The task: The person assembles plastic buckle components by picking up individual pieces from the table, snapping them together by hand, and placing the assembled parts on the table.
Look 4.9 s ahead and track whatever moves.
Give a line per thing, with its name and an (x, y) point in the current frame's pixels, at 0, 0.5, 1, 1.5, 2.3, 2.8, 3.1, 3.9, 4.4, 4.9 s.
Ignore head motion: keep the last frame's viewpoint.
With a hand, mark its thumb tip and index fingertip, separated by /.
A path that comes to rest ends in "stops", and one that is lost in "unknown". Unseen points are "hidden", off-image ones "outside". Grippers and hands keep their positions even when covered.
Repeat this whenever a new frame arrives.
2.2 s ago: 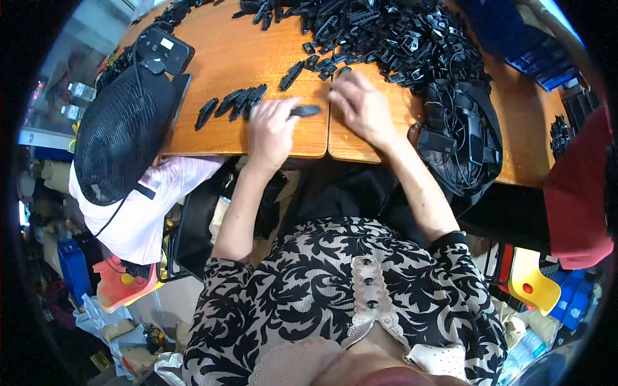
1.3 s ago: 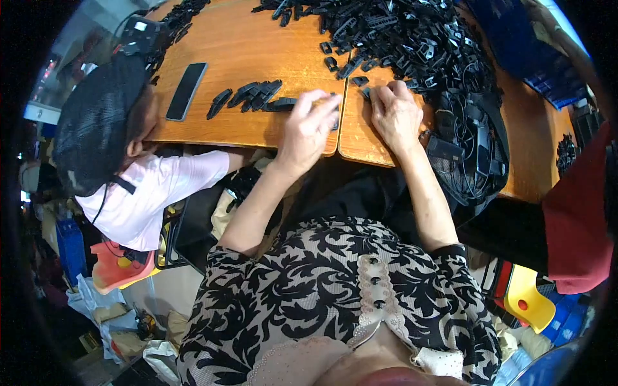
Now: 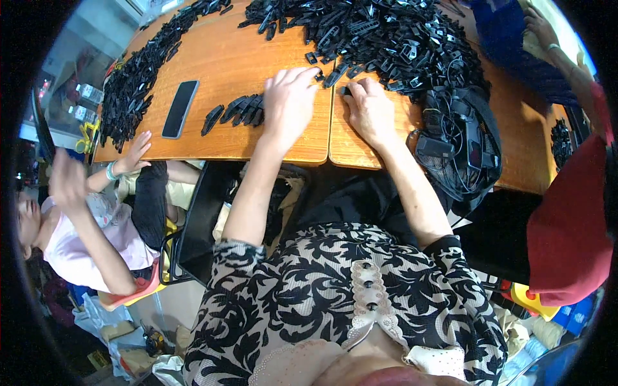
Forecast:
long black buckle piece: (335, 74) (321, 107) (308, 115) (310, 120) hidden hidden hidden (264, 137) stops
small black buckle clip: (345, 91) (341, 101) (325, 113) (320, 118) hidden hidden hidden hidden hidden hidden
left hand: (310, 87)/(313, 69) (314, 117)/(320, 96) (310, 120)/(310, 102) (314, 122)/(304, 80) (281, 95)/(289, 70) (322, 23)/(349, 11) (356, 33)/(379, 40) (291, 15)/(269, 11) (245, 7)/(235, 9) (270, 19)/(264, 19)
right hand: (347, 99)/(348, 91) (343, 109)/(345, 99) (335, 120)/(334, 108) (325, 121)/(321, 109) (294, 72)/(297, 57) (337, 89)/(336, 80) (339, 101)/(339, 80) (330, 95)/(323, 85) (328, 108)/(322, 97) (343, 95)/(343, 87)

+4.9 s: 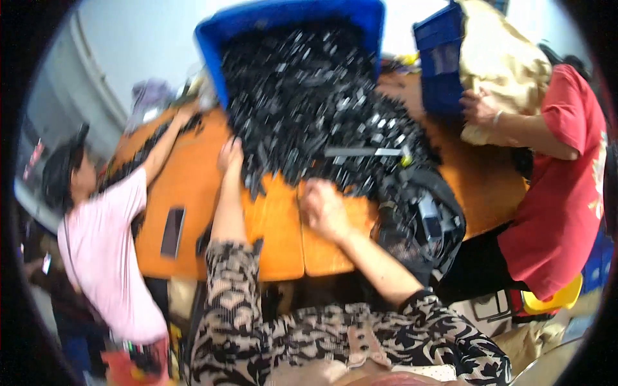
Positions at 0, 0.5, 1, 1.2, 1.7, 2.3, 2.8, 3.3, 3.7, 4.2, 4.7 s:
left hand: (237, 138)/(232, 136) (234, 155)/(232, 150) (280, 214)/(276, 208) (279, 218)/(275, 211) (273, 230)/(269, 216) (292, 229)/(282, 223) (280, 231)/(275, 222) (276, 229)/(274, 222) (275, 225)/(269, 217) (273, 228)/(266, 213) (247, 363)/(238, 357)
right hand: (309, 207)/(308, 201) (303, 201)/(305, 198) (310, 200)/(307, 192) (316, 194)/(305, 187) (299, 229)/(297, 224) (302, 228)/(296, 227) (295, 225)/(290, 221) (293, 221)/(294, 214) (291, 229)/(292, 218) (297, 218)/(296, 209) (300, 218)/(298, 208)

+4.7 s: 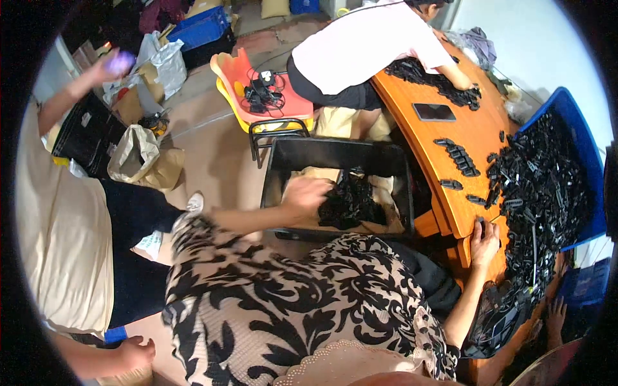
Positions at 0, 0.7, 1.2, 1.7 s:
left hand: (324, 198)/(329, 188) (125, 181)/(127, 191) (183, 186)/(185, 195) (290, 223)/(285, 222)

